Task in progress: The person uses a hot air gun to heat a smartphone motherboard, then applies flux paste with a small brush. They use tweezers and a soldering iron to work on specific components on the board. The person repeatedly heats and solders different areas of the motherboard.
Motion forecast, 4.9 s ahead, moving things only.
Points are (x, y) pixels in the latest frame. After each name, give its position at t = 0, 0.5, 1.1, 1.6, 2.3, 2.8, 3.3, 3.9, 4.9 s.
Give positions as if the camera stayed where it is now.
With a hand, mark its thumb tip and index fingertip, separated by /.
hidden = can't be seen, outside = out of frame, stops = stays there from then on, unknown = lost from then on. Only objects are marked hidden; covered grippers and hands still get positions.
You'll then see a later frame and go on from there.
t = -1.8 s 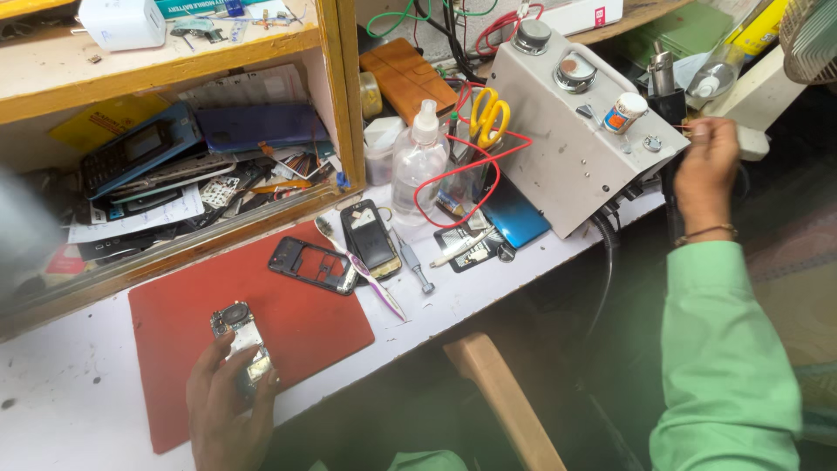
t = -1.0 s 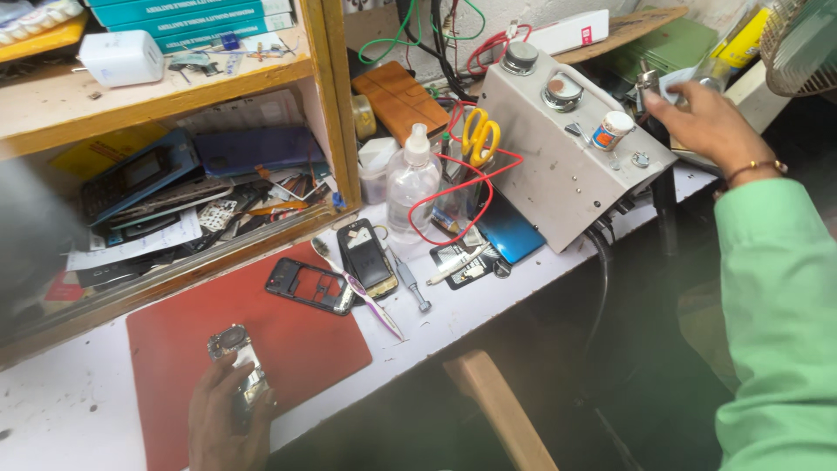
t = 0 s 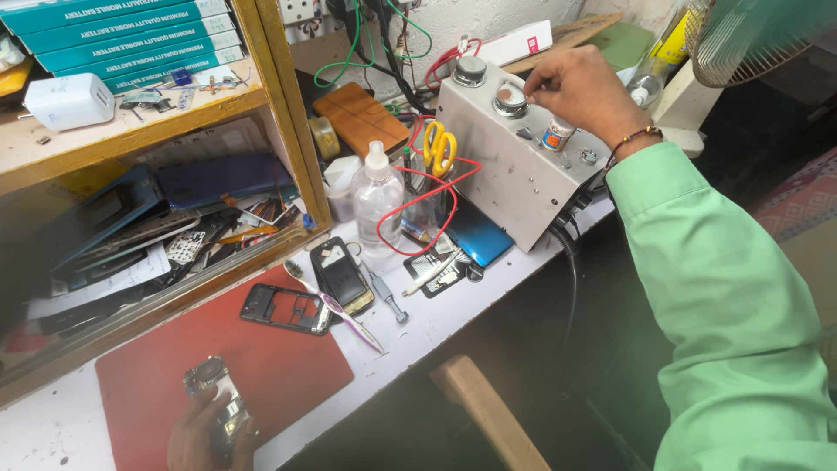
phone motherboard: (221, 399) (221, 399) (221, 399) (221, 399) (221, 399) (252, 372) (227, 400) (211, 396) (240, 384)
black hot air gun: (606, 133) (606, 133) (644, 142) (427, 341) (429, 413) (437, 365) (418, 382) (397, 406) (397, 394)
left hand: (250, 417)/(224, 398) (251, 419)/(223, 399) outside/(209, 461) outside/(372, 395) (418, 469)/(437, 440) (265, 364)/(246, 302) (235, 397)/(205, 376) (241, 388)/(205, 350) (250, 387)/(246, 355)
right hand: (531, 96)/(528, 86) (634, 89)/(637, 82) (607, 170)/(613, 161) (464, 363)/(471, 344) outside/(446, 427) (456, 398)/(424, 358) (416, 421)/(398, 378) (382, 451)/(367, 401) (378, 428)/(368, 384)

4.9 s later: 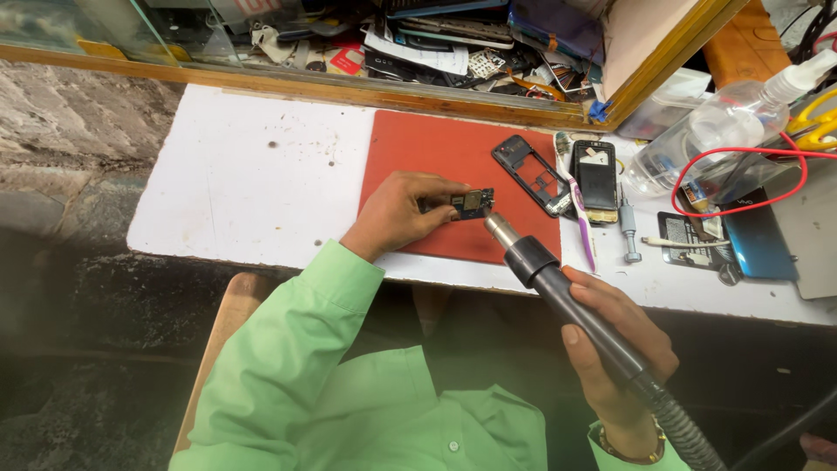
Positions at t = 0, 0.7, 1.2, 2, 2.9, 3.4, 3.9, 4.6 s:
black hot air gun: (578, 314) (582, 312) (579, 311) (559, 314) (586, 307) (577, 313) (573, 315) (577, 306)
right hand: (568, 325)/(581, 285) (570, 325)/(585, 287) (568, 326)/(583, 285) (548, 332)/(564, 289) (574, 321)/(590, 283) (570, 324)/(585, 284) (564, 326)/(576, 286) (563, 319)/(580, 279)

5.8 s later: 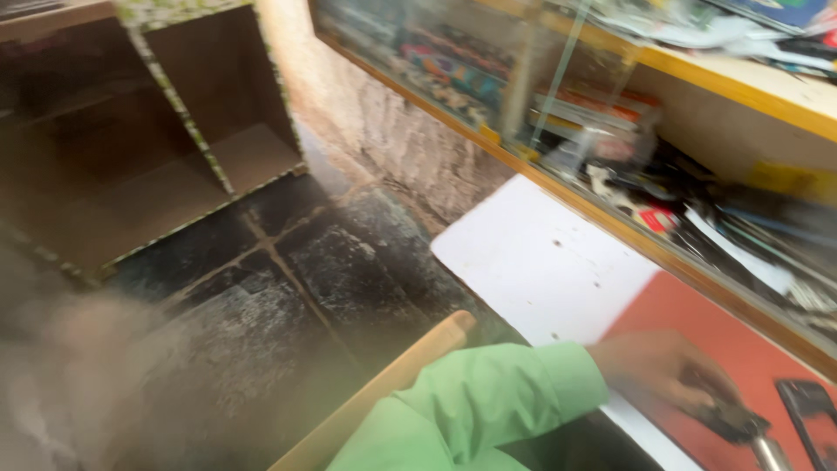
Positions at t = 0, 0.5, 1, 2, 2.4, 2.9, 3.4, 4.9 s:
phone motherboard: (722, 416) (713, 422) (682, 404) (667, 395) (665, 395) (665, 398) (666, 401) (678, 409)
left hand: (704, 405)/(728, 400) (697, 408)/(725, 405) (670, 400)/(688, 396) (655, 408)/(671, 392) (654, 408)/(671, 392) (656, 411)/(678, 389) (661, 421)/(685, 390) (665, 439)/(702, 400)

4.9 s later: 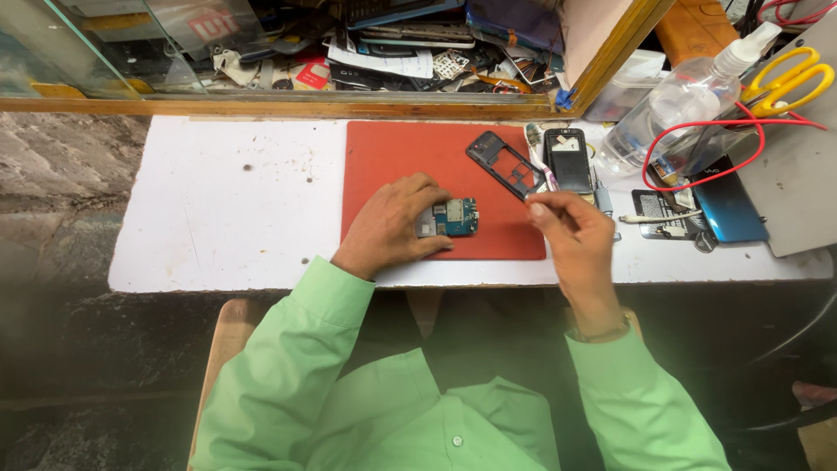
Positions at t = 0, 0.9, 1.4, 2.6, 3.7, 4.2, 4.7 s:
phone motherboard: (438, 220) (417, 209) (427, 222) (441, 225) stops
yellow flux paste jar: hidden hidden hidden hidden hidden (796, 0) (447, 319)
round jar lid with red label: hidden hidden hidden hidden hidden outside (452, 313)
left hand: (446, 247)/(445, 200) (436, 213)/(409, 196) (445, 226)/(411, 221) (437, 276)/(427, 235) (446, 289)/(429, 241) (449, 284)/(432, 235) (411, 322)/(440, 267)
right hand: (532, 211)/(530, 200) (525, 245)/(523, 237) (520, 248)/(518, 240) (726, 155)/(735, 146) (646, 43)/(646, 8) (772, 43)/(795, 2) (461, 358)/(475, 325)

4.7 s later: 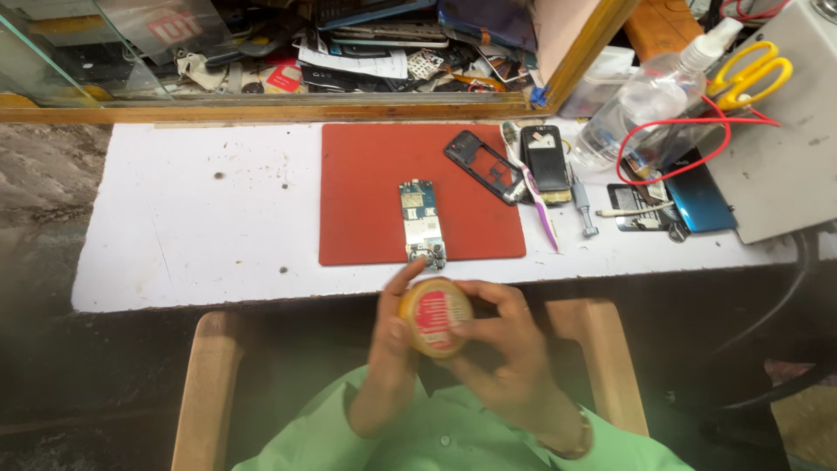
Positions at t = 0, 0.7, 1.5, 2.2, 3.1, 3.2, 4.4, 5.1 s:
yellow flux paste jar: (433, 321) (360, 315) (268, 195) (276, 195) (362, 244) (363, 245) (288, 195) (356, 248)
round jar lid with red label: (438, 315) (407, 305) (612, 198) stops
thin small applicator stick: hidden hidden hidden hidden (404, 245) (403, 247) (457, 228) (402, 245)
left hand: (397, 328)/(423, 269) (309, 283)/(360, 275) (216, 172)/(276, 169) (225, 174)/(280, 168) (326, 208)/(365, 217) (331, 210)/(367, 218) (254, 166)/(288, 172) (356, 223)/(356, 208)
right hand: (449, 360)/(461, 326) (393, 338)/(392, 258) (645, 196)/(656, 178) outside (421, 251)/(415, 238) (420, 253)/(412, 239) (476, 230)/(467, 224) (420, 249)/(411, 237)

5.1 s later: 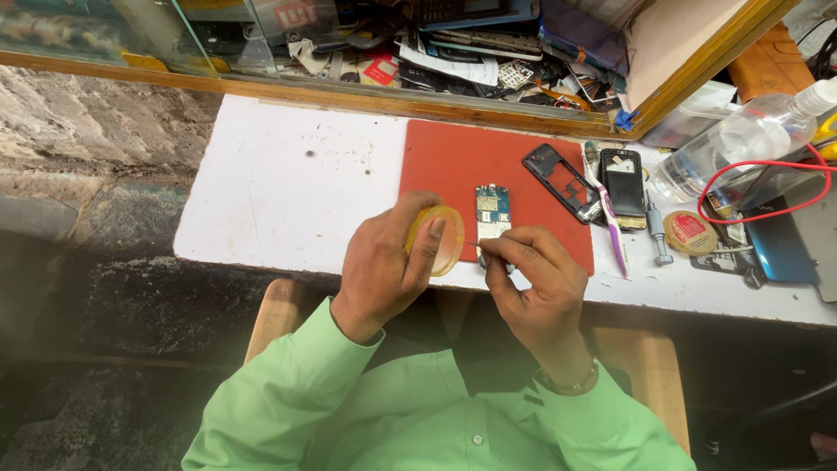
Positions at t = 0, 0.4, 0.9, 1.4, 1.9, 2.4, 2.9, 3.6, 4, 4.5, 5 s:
yellow flux paste jar: (438, 241) (440, 242) (437, 236) (441, 244) (417, 213) (347, 178) stops
thin small applicator stick: (475, 245) (477, 257) (501, 239) (476, 242) (506, 239) (532, 236) (508, 195) (498, 193) (500, 193) (499, 192) (522, 191)
left hand: (440, 217)/(438, 203) (444, 221)/(439, 204) (436, 210)/(437, 199) (450, 224)/(442, 207) (404, 186)/(408, 180) (342, 162)/(328, 158) (494, 288)/(494, 247) (494, 281)/(493, 248) stops
right hand: (491, 252)/(487, 238) (494, 259)/(489, 250) (516, 244)/(512, 232) (490, 250)/(486, 238) (525, 243)/(516, 235) (549, 243)/(545, 233) (516, 202)/(518, 193) (508, 197)/(508, 191) (510, 197)/(507, 190) (510, 196)/(508, 189) (527, 197)/(530, 193)

